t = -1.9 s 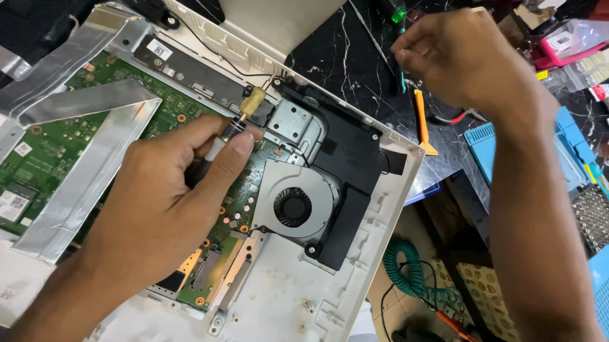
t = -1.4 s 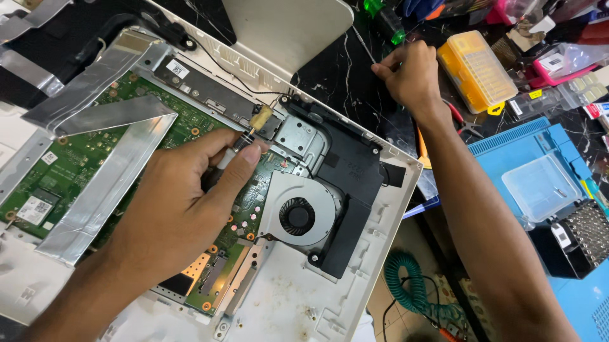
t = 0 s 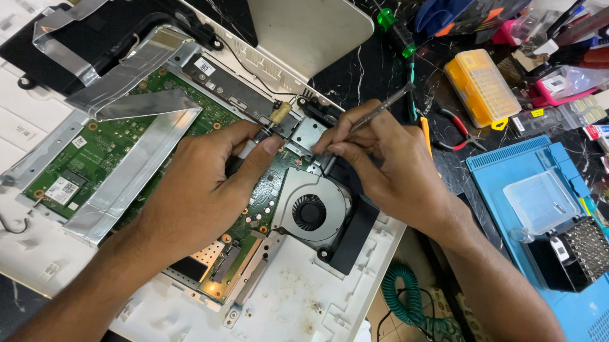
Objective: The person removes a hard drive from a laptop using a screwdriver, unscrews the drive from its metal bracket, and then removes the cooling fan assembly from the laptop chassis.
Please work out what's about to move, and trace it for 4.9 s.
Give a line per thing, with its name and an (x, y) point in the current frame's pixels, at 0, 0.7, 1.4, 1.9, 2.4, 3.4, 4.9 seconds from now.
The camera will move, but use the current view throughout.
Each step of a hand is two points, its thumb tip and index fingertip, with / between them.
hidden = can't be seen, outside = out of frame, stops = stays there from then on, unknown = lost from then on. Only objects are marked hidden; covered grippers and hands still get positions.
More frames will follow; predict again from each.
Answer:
black and grey precision screwdriver: (251, 144) (251, 148) (256, 151) (271, 159) (267, 159) (263, 142) (240, 132)
thin metal pry tool: (371, 115) (348, 162) (355, 151) (352, 147) (354, 148) (363, 102) hidden
left hand: (275, 141)/(279, 156) (277, 143)/(257, 180) (279, 146)/(277, 149) (285, 161)/(278, 159) (286, 159)/(278, 164) (277, 143)/(289, 164) (253, 125)/(275, 142)
right hand: (334, 147)/(337, 137) (332, 163)/(328, 168) (334, 148)/(323, 158) (332, 144)/(322, 155) (333, 145)/(323, 155) (378, 114)/(374, 112) (305, 132)/(292, 137)

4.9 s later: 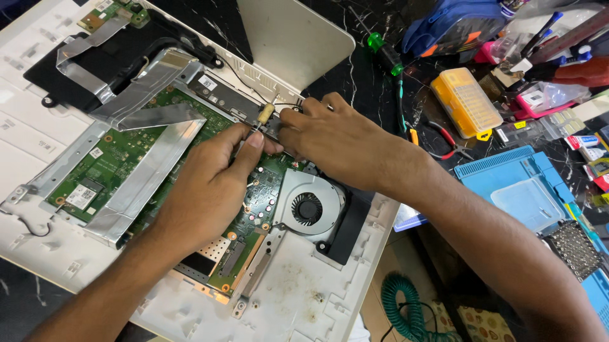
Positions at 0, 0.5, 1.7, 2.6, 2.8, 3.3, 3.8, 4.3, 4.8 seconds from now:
black and grey precision screwdriver: (247, 141) (249, 138) (249, 139) (251, 142) (248, 141) (252, 143) (255, 142) (261, 142) (274, 148)
left hand: (259, 134)/(278, 150) (260, 135)/(279, 152) (261, 135)/(279, 156) (262, 140)/(279, 158) (261, 138)/(280, 158) (266, 140)/(285, 160) (267, 142)/(286, 162) (255, 137)/(279, 160) (283, 147)/(280, 131)
right hand: (304, 142)/(293, 147) (315, 146)/(303, 150) (303, 153)/(303, 154) (323, 156)/(296, 153) (330, 152)/(304, 156) (311, 153)/(311, 156) (326, 156)/(323, 157) (320, 139)/(324, 129) (276, 185)/(285, 127)

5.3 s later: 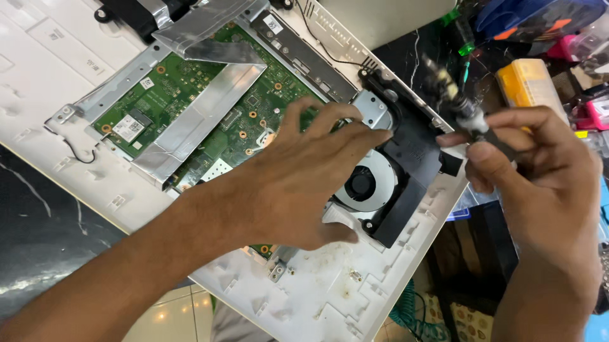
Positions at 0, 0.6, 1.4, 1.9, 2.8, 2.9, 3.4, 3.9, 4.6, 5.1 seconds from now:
black and grey precision screwdriver: (476, 126) (502, 157) (482, 191) (475, 195) (473, 157) (468, 157) (468, 161) (470, 160) (476, 170) (526, 163)
open white computer chassis: (238, 128) (261, 128) (274, 130) (275, 128) stops
left hand: (358, 243)/(383, 128) (375, 199)/(410, 97) (379, 192)/(394, 68) (372, 186)/(402, 80) (371, 180)/(399, 100) (372, 180)/(399, 100) (376, 178)/(395, 138) (377, 180)/(397, 146) (374, 178)/(399, 146) (384, 185)/(406, 143)
right hand: (475, 146)/(481, 129) (528, 152)/(571, 149) (506, 184)/(547, 194) (486, 193)/(529, 200) (471, 163)/(462, 128) (467, 160)/(462, 131) (467, 173)/(466, 140) (476, 170)/(478, 135) (482, 189)/(485, 148) (549, 171)/(580, 161)

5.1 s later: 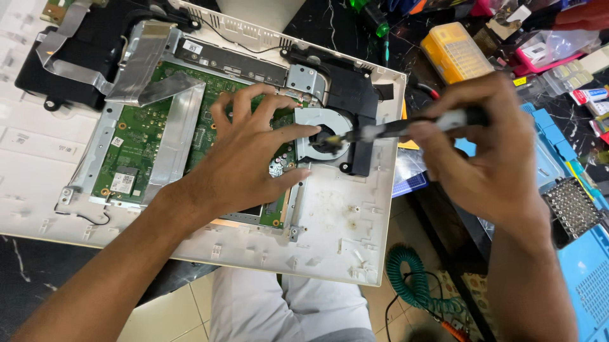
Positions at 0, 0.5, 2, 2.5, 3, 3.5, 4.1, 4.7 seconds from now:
black and grey precision screwdriver: (400, 127) (526, 164) outside outside (445, 169) (429, 116) (427, 107) (430, 84)
left hand: (307, 176)/(315, 134) (451, 154)/(453, 128) (545, 285)/(546, 291) (536, 232)/(528, 233) (320, 142)/(329, 133) (352, 163)/(351, 113) (320, 174)/(336, 97) (330, 174)/(329, 90)
right hand: (420, 129)/(438, 114) (575, 162)/(568, 170) outside outside (469, 174)/(484, 168) (441, 102)/(464, 95) (444, 87)/(468, 88) (447, 59)/(468, 66)

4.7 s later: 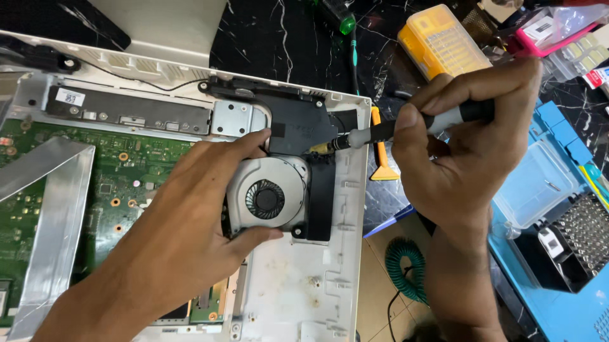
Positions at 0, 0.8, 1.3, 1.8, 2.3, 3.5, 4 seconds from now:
black and grey precision screwdriver: (390, 130) (361, 118) (371, 126) (391, 140) (394, 132) (350, 128) (358, 129)
silver cooling fan: (265, 198) (263, 192) (269, 198) (260, 190) (263, 194) (252, 204) (215, 190)
left hand: (276, 241)/(263, 131) (273, 237)/(252, 154) (287, 240)/(253, 161) (265, 231)/(254, 149) (269, 235)/(252, 153) (255, 240)/(245, 159) (229, 238)/(210, 151)
right hand: (411, 96)/(443, 103) (384, 96)/(422, 102) (400, 106)/(430, 111) (417, 116)/(447, 126) (421, 115)/(449, 121) (382, 137)/(386, 141) (381, 131)/(387, 136)

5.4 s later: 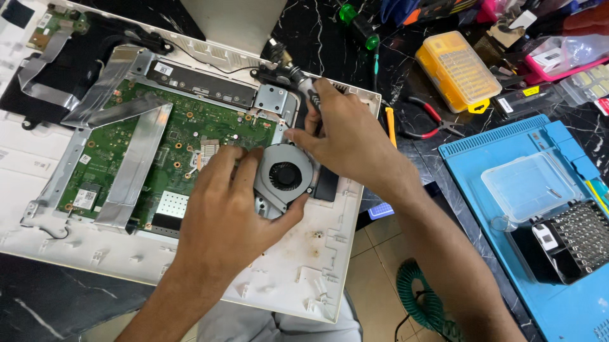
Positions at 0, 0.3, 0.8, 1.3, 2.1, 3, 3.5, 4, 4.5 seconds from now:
black and grey precision screwdriver: (310, 92) (293, 91) (291, 85) (282, 89) (288, 88) (268, 82) (275, 70) (289, 68) (289, 70)
silver cooling fan: (285, 176) (291, 174) (300, 174) (298, 179) (302, 174) (301, 169) (300, 164) (302, 174) (294, 168)
left hand: (301, 194)/(260, 159) (310, 190)/(266, 163) (320, 189)/(276, 152) (317, 195)/(276, 157) (315, 194)/(277, 152) (317, 186)/(275, 149) (317, 181)/(279, 151) (326, 190)/(276, 169) (317, 184)/(271, 162)
right hand: (289, 136)/(313, 118) (289, 138)/(305, 109) (289, 143)/(310, 108) (302, 131)/(305, 116) (296, 129)/(299, 117) (307, 107)/(290, 96) (295, 93)/(302, 92) (306, 97)/(312, 96) (306, 109)/(303, 100)

